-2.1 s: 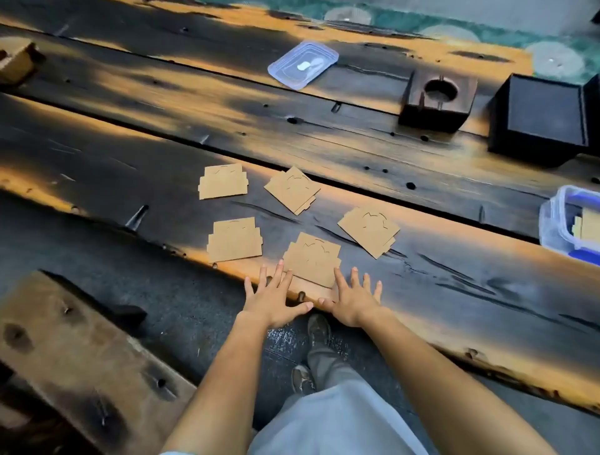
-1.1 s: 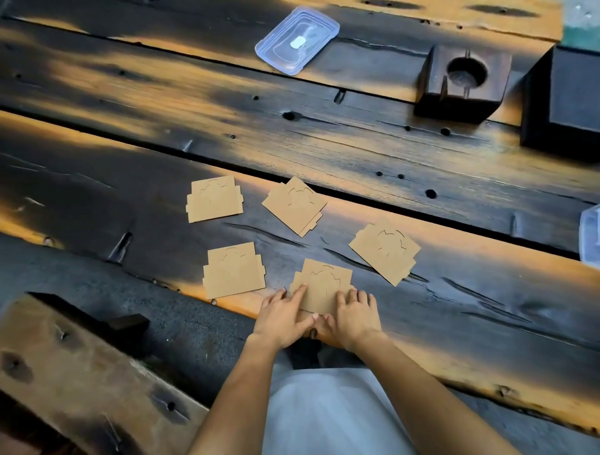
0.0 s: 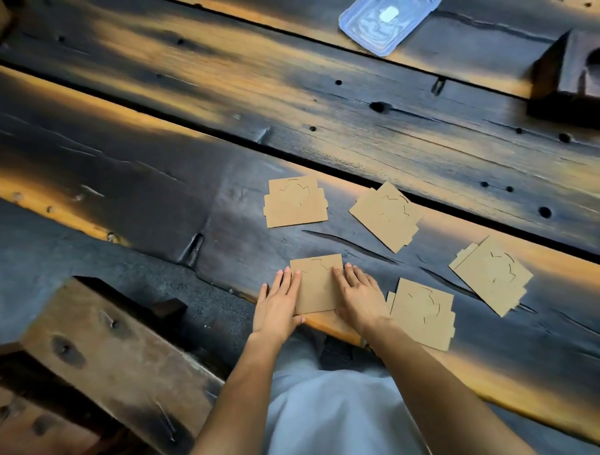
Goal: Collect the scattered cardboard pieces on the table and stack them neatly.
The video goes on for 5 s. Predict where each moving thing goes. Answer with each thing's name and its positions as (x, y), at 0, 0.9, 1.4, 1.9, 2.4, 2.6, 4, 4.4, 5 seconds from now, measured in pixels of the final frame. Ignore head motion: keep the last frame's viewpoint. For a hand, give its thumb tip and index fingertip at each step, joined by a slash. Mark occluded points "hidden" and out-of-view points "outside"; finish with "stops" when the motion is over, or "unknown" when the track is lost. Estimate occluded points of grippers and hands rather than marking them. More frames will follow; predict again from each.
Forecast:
brown die-cut cardboard piece: (317, 283) (373, 293) (413, 310) (408, 310) (407, 306) (406, 305) (401, 317) stops
left hand: (303, 314)/(294, 267) (354, 315)/(361, 275) (397, 331)/(403, 300) (390, 329)/(403, 302) (384, 323)/(403, 299) (395, 328)/(403, 300) (463, 285)/(473, 263) (462, 281)/(479, 255) (473, 278)/(495, 249)
right hand: (343, 299)/(339, 262) (389, 323)/(401, 279) (433, 344)/(447, 301) (445, 345)/(442, 304) (445, 344)/(439, 312) (432, 342)/(439, 312) (522, 304)/(525, 278) (506, 298)/(519, 267) (511, 294)/(528, 262)

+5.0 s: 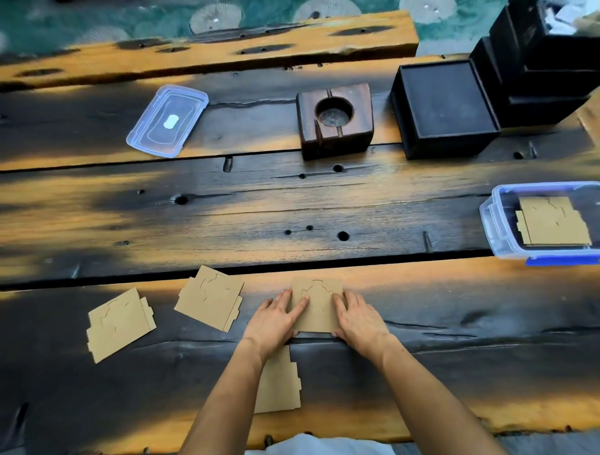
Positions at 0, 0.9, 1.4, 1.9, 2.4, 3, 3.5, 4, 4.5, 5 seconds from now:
brown die-cut cardboard piece: (317, 305) (267, 351) (265, 365) (265, 370) (265, 373) (266, 380) stops
left hand: (296, 325)/(306, 289) (246, 378)/(251, 338) (242, 393)/(249, 357) (241, 411)/(250, 366) (242, 411)/(247, 370) (225, 368)/(213, 324) (196, 325)/(195, 287) (199, 339)/(199, 306) (202, 334)/(199, 293) (204, 320)/(200, 286)
right hand: (331, 325)/(336, 288) (285, 377)/(285, 334) (281, 391)/(282, 354) (293, 400)/(280, 363) (293, 405)/(282, 364) (234, 358)/(245, 319) (203, 340)/(216, 303) (225, 327)/(232, 291) (239, 323)/(232, 275) (237, 311)/(235, 269)

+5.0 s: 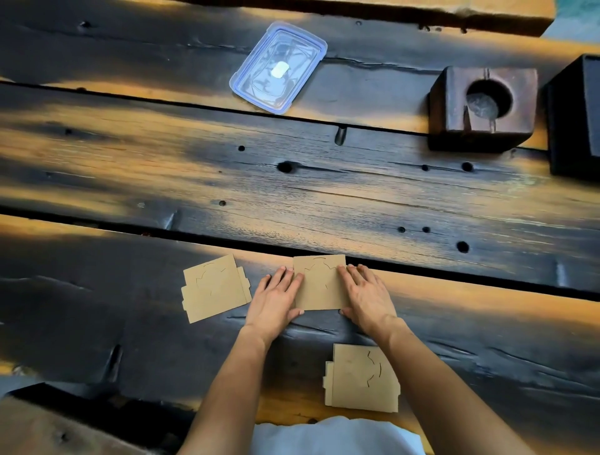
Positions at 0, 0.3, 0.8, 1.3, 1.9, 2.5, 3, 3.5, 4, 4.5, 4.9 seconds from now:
brown die-cut cardboard piece: (320, 282) (326, 295) (354, 340) (366, 374) (361, 377) stops
left hand: (303, 305)/(300, 269) (308, 317)/(305, 278) (332, 362)/(331, 321) (344, 401)/(340, 363) (333, 405)/(333, 365) (334, 405)/(333, 365) (341, 394)/(320, 355) (247, 345)/(225, 309) (211, 327)/(193, 293) (206, 320)/(197, 282) (203, 322)/(196, 278)
right hand: (340, 305)/(342, 260) (345, 317)/(350, 271) (371, 367)/(377, 315) (383, 407)/(391, 355) (397, 406)/(387, 368) (388, 414)/(385, 373) (356, 390)/(367, 351) (274, 351)/(278, 306) (229, 322)/(233, 280) (232, 322)/(235, 289) (238, 316)/(230, 267)

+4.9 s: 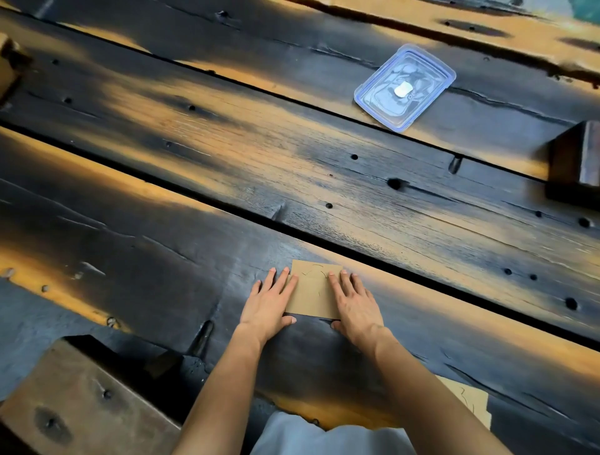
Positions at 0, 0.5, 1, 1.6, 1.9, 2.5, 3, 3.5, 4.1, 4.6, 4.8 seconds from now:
brown die-cut cardboard piece: (314, 289) (315, 287) (340, 302) (405, 362) (431, 402) (455, 419) (455, 418) (456, 418) (454, 413) (451, 412) (460, 380)
left hand: (294, 316)/(293, 271) (296, 310)/(294, 271) (316, 326)/(318, 285) (380, 388)/(379, 341) (404, 428)/(402, 377) (425, 442)/(423, 404) (417, 434)/(429, 406) (417, 430)/(429, 402) (413, 425)/(429, 400) (434, 391)/(408, 378) (428, 343)/(419, 342)
right hand: (333, 318)/(334, 268) (333, 305)/(337, 265) (356, 328)/(363, 280) (426, 392)/(433, 338) (455, 435)/(461, 378) outside/(485, 411) outside/(478, 413) (492, 453)/(479, 414) (481, 445)/(477, 409) (465, 435)/(488, 417) (472, 398)/(479, 385)

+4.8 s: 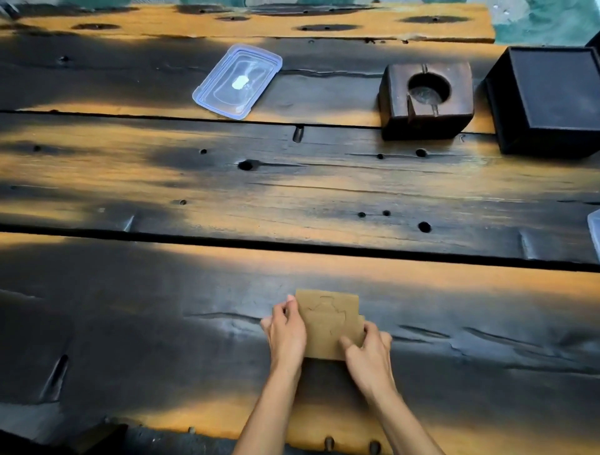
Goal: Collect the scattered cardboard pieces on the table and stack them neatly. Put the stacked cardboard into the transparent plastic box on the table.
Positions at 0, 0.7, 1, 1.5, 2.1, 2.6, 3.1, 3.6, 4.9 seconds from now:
brown die-cut cardboard piece: (327, 325) (337, 205) (334, 201) (336, 205) (364, 291) outside outside outside outside
left hand: (286, 297)/(290, 302) (296, 184)/(312, 184) (291, 180)/(307, 175) (295, 186)/(319, 188) (314, 257)/(328, 267) outside/(372, 401) outside outside outside
right hand: (343, 338)/(352, 325) (373, 191)/(358, 188) (370, 191)/(356, 194) (373, 191)/(358, 207) (388, 286)/(387, 276) outside/(459, 434) outside outside outside

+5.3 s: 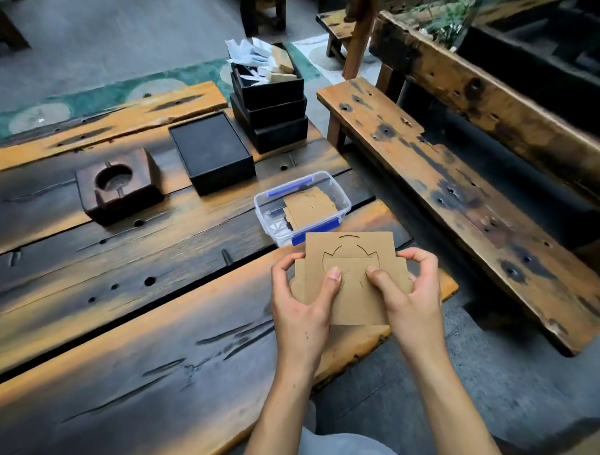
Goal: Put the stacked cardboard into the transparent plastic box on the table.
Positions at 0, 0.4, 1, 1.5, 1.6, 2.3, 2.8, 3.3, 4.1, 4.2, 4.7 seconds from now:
brown die-cut cardboard piece: (351, 279) (328, 232) (328, 205) (352, 177) (351, 175) (322, 194) (310, 192) (306, 194) (311, 197) stops
left hand: (336, 269)/(305, 257) (315, 225)/(289, 217) (314, 190)/(289, 195) (342, 167)/(316, 171) (343, 166)/(317, 170) (319, 197)/(294, 191) (307, 197)/(290, 193) (301, 199)/(284, 193) (306, 205)/(289, 203) (305, 206)/(281, 204) (317, 207)/(294, 200)
right hand: (370, 272)/(395, 255) (345, 224)/(366, 210) (342, 200)/(361, 184) (362, 171)/(373, 159) (361, 169)/(371, 157) (328, 188)/(335, 177) (317, 181)/(324, 176) (321, 189)/(329, 182) (328, 197)/(326, 184) (329, 201)/(325, 188) (333, 209)/(329, 191)

